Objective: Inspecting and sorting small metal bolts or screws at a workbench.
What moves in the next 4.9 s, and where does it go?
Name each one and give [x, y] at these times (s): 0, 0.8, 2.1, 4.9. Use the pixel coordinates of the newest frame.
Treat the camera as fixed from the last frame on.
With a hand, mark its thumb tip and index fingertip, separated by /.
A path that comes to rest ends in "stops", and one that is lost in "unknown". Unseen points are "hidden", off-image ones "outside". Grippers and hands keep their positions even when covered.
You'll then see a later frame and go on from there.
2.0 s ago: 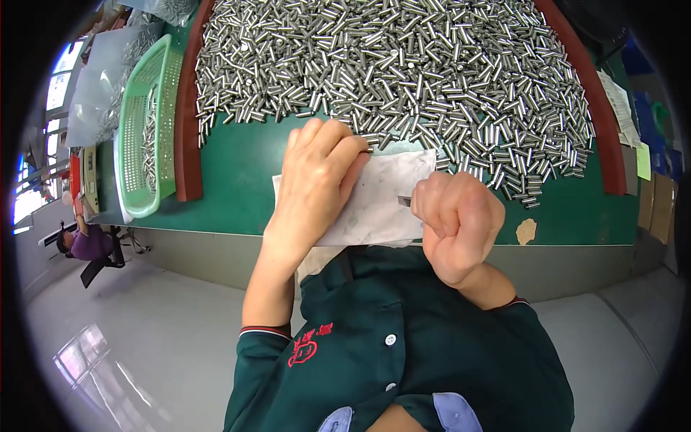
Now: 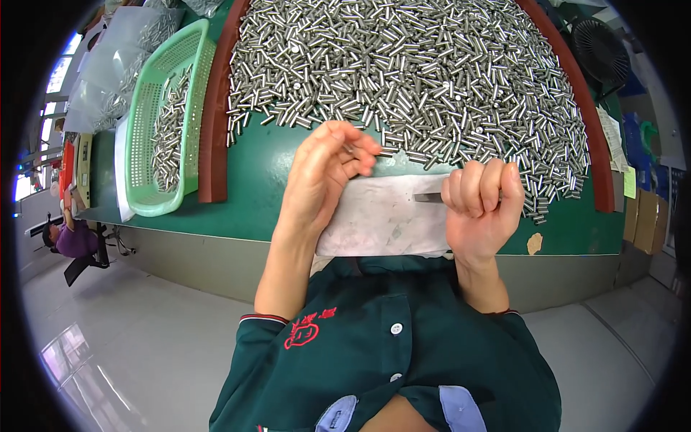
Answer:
small steel pin: hidden [388, 160] [356, 143] hidden
left hand: [341, 130]/[359, 131] [376, 162]/[374, 156] [349, 139]/[367, 132] [382, 153]/[378, 142]
right hand: [508, 166]/[488, 204] [507, 161]/[488, 201] [503, 154]/[487, 196] [499, 146]/[485, 189]

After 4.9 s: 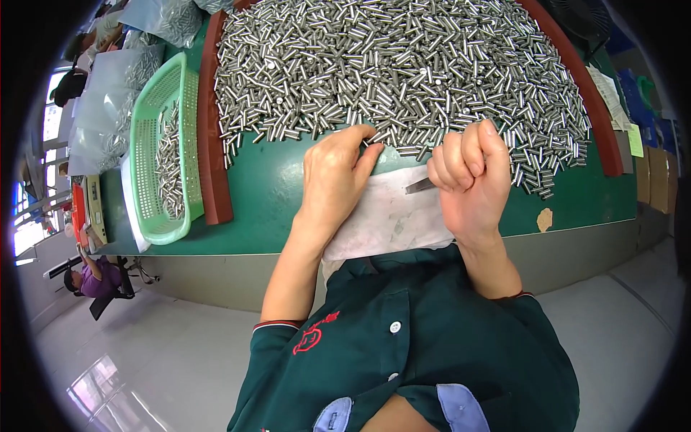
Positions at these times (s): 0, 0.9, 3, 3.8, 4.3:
flat metal blade tool: [419, 186] [417, 187] [417, 189] [377, 190] [364, 191]
small steel pin: hidden hidden [351, 143] [351, 194] [354, 193]
left hand: [372, 151]/[366, 141] [340, 139]/[356, 133] [343, 147]/[351, 135] [351, 201]/[339, 195] [351, 197]/[338, 197]
right hand: [484, 123]/[477, 171] [481, 123]/[474, 170] [479, 123]/[475, 170] [423, 110]/[421, 169] [399, 112]/[399, 169]

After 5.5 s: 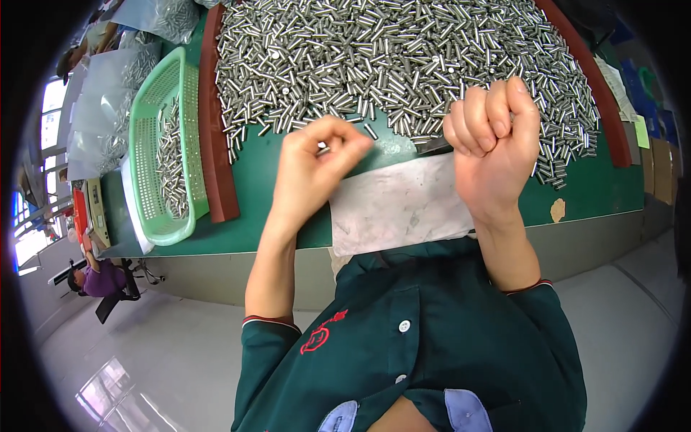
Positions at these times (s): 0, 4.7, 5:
left hand: [355, 140]/[355, 141] [347, 128]/[335, 135] [351, 135]/[340, 133]
right hand: [515, 81]/[501, 128] [498, 86]/[491, 135] unknown

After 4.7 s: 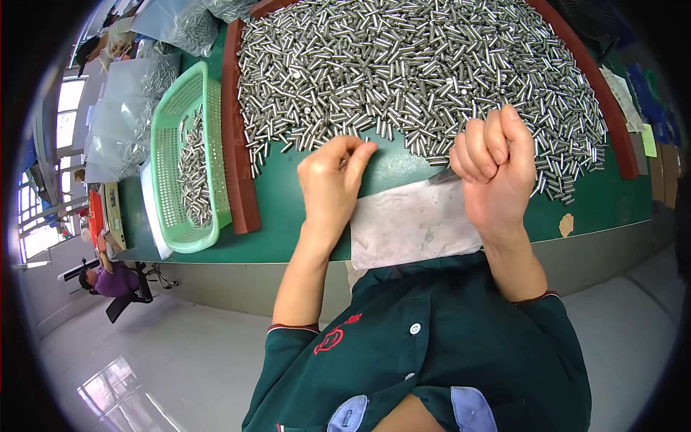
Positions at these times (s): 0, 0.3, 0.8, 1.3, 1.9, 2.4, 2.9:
flat metal blade tool: [441, 177] [440, 178] [440, 178] [439, 179] [407, 200] stops
small steel pin: [367, 140] [374, 148] [359, 144] [355, 151] [386, 200] stops
left hand: [367, 147]/[356, 154] [370, 154]/[360, 152] [349, 145]/[361, 140] [350, 152]/[363, 155] [381, 211]/[372, 199] [382, 204]/[373, 204] [382, 204]/[372, 207]

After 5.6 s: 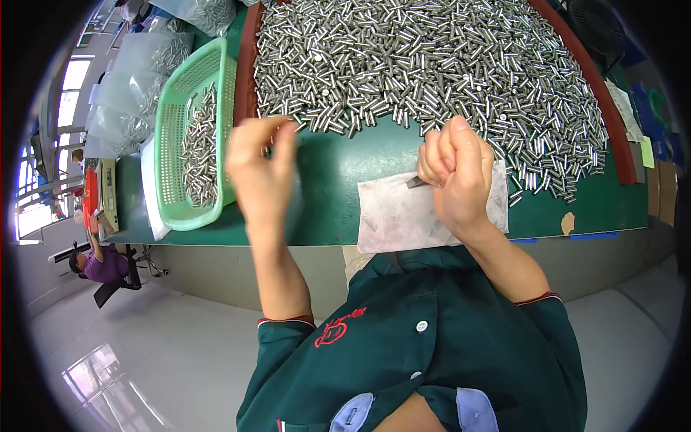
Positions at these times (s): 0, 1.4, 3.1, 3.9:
small steel pin: hidden [365, 139] hidden [401, 183]
left hand: [287, 128]/[282, 123] [362, 141]/[372, 134] unknown

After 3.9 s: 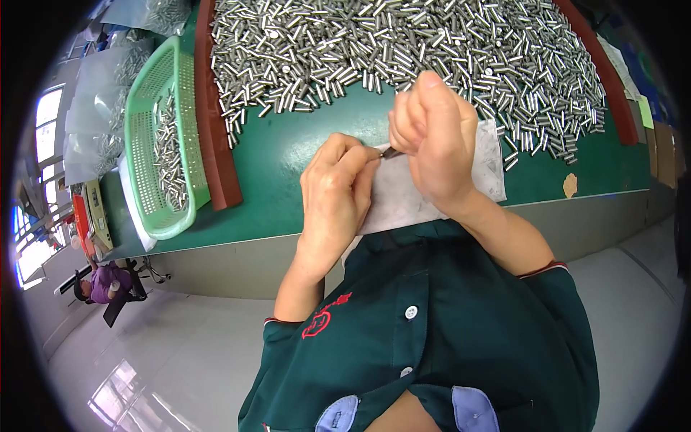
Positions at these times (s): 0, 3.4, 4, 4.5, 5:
left hand: [368, 163]/[368, 157] [351, 98]/[350, 92] [343, 91]/[358, 83] [329, 83]/[358, 83] [300, 75]/[322, 94]

